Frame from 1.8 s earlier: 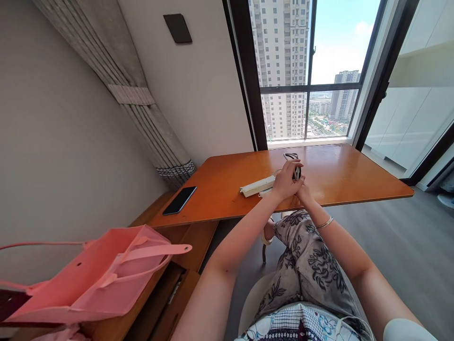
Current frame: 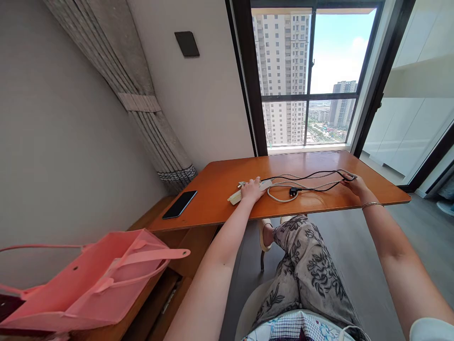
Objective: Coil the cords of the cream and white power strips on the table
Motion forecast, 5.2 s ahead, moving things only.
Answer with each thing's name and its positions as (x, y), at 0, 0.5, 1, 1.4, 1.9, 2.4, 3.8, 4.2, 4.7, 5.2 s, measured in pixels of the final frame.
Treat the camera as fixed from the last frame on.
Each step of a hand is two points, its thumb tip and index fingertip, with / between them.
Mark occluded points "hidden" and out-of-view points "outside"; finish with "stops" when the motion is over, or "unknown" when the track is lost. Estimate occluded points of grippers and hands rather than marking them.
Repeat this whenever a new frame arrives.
cream power strip with black cord: (243, 192) (243, 193) (243, 195) (242, 195) (242, 194) (249, 179) (247, 185) (252, 179) (282, 194) (288, 190)
left hand: (265, 189)/(259, 178) (267, 190)/(258, 178) (265, 188)/(256, 180) (265, 188)/(255, 182) (263, 187)/(255, 181) (254, 185)/(249, 173) (256, 187)/(248, 180) (256, 175)/(246, 165) (284, 174)/(283, 173) (283, 163)/(284, 166)
right hand: (341, 172)/(346, 174) (347, 178)/(346, 177) (320, 197)/(324, 179) (320, 200)/(319, 199) (325, 180)/(324, 179) (331, 177)/(328, 169) (319, 181)/(313, 176) (316, 177)/(317, 171) (308, 167)/(305, 171) (297, 180)/(295, 180)

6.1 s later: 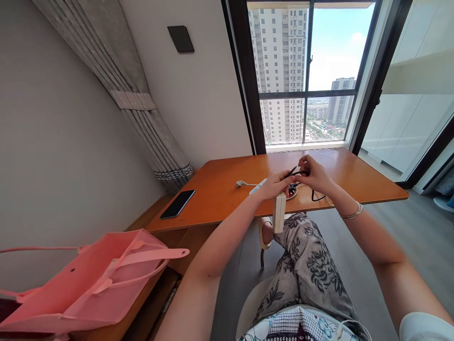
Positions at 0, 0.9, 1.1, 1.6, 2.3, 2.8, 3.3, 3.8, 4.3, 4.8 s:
cream power strip with black cord: (279, 212) (257, 202) (262, 202) (266, 210) (275, 208) (269, 223) (269, 222) (272, 227) (273, 215) (272, 232)
left hand: (297, 177)/(296, 182) (209, 145)/(224, 166) (221, 144)/(236, 171) (239, 145)/(249, 170) (267, 156)/(270, 172) (260, 159)/(259, 181) (264, 161)/(263, 180) (269, 175)/(265, 179) (265, 169)/(262, 176) (288, 189)/(289, 192)
right hand: (291, 177)/(299, 168) (322, 174)/(322, 179) (330, 157)/(324, 168) (312, 182)/(311, 173) (291, 236)/(274, 217) (305, 160)/(299, 168) (289, 181)/(281, 179) (286, 187)/(279, 183) (289, 192)/(281, 188) (286, 197)/(285, 179)

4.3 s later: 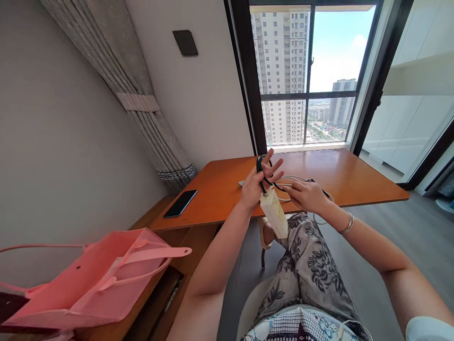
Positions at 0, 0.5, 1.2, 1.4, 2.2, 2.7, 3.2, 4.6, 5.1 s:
cream power strip with black cord: (275, 214) (274, 231) (259, 239) (273, 240) (280, 238) (273, 226) (271, 222) (275, 259) (287, 241)
left hand: (267, 169)/(264, 176) (289, 188)/(290, 192) (299, 203)/(287, 219) (286, 192)/(279, 206) (268, 168)/(269, 188) (250, 164)/(264, 181) (248, 163)/(261, 178) (288, 196)/(281, 206) (292, 183)/(288, 196)
right hand: (290, 192)/(282, 188) (287, 196)/(286, 179) (287, 210)/(277, 194) (288, 199)/(278, 191) (290, 182)/(285, 181) (310, 170)/(303, 164) (295, 199)/(286, 183) (300, 218)/(284, 187) (299, 192)/(292, 186)

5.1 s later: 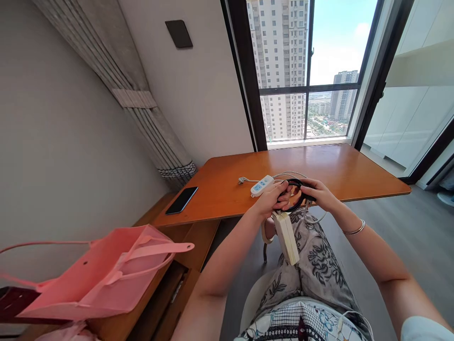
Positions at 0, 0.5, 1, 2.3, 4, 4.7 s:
cream power strip with black cord: (287, 237) (296, 223) (306, 198) (302, 181) (328, 153) (327, 154)
left hand: (291, 179)/(287, 192) (272, 162)/(273, 180) (274, 169)/(272, 185) (289, 185)/(290, 183) (287, 195)/(286, 191) (287, 196)/(287, 191)
right hand: (298, 187)/(291, 182) (287, 235)/(288, 198) (308, 207)/(298, 188) (305, 174)/(299, 179) (329, 153)/(334, 155) (331, 153)/(338, 157)

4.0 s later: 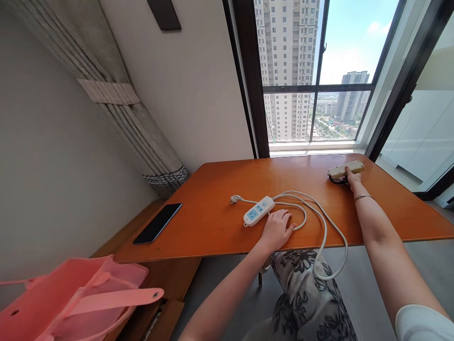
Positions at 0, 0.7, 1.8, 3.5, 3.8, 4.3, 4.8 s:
white power strip with blue sockets: (258, 211) (258, 211) (258, 210) (281, 235) (283, 250) (289, 288) (296, 339)
left hand: (293, 224)/(292, 217) (293, 225)/(292, 217) (282, 210)/(286, 205) (277, 200)/(281, 175) (297, 215)/(309, 190) (306, 236)/(322, 231) (306, 253)/(313, 247)
right hand: (344, 166)/(349, 169) (346, 167)/(354, 172) (301, 202)/(300, 195) (326, 201)/(323, 192) (313, 233)/(302, 223) (323, 231)/(314, 223) (318, 220)/(299, 215)

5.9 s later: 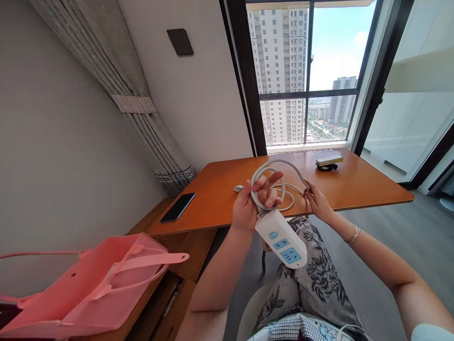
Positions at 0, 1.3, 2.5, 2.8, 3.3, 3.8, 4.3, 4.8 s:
white power strip with blue sockets: (282, 240) (282, 262) (285, 273) (284, 273) (282, 237) (289, 224) (282, 242) (271, 269)
left hand: (247, 174)/(259, 193) (295, 209)/(295, 225) (285, 204)/(285, 213) (284, 200)/(284, 210) (250, 186)/(266, 188) (291, 206)/(291, 197) (284, 197)/(274, 176) (289, 217)/(302, 219)
right hand: (307, 192)/(302, 179) (293, 223)/(284, 201) (302, 190)/(298, 198) (303, 190)/(296, 196) (294, 213)/(290, 205) (290, 225)/(282, 217) (290, 238)/(281, 229) (295, 217)/(287, 203)

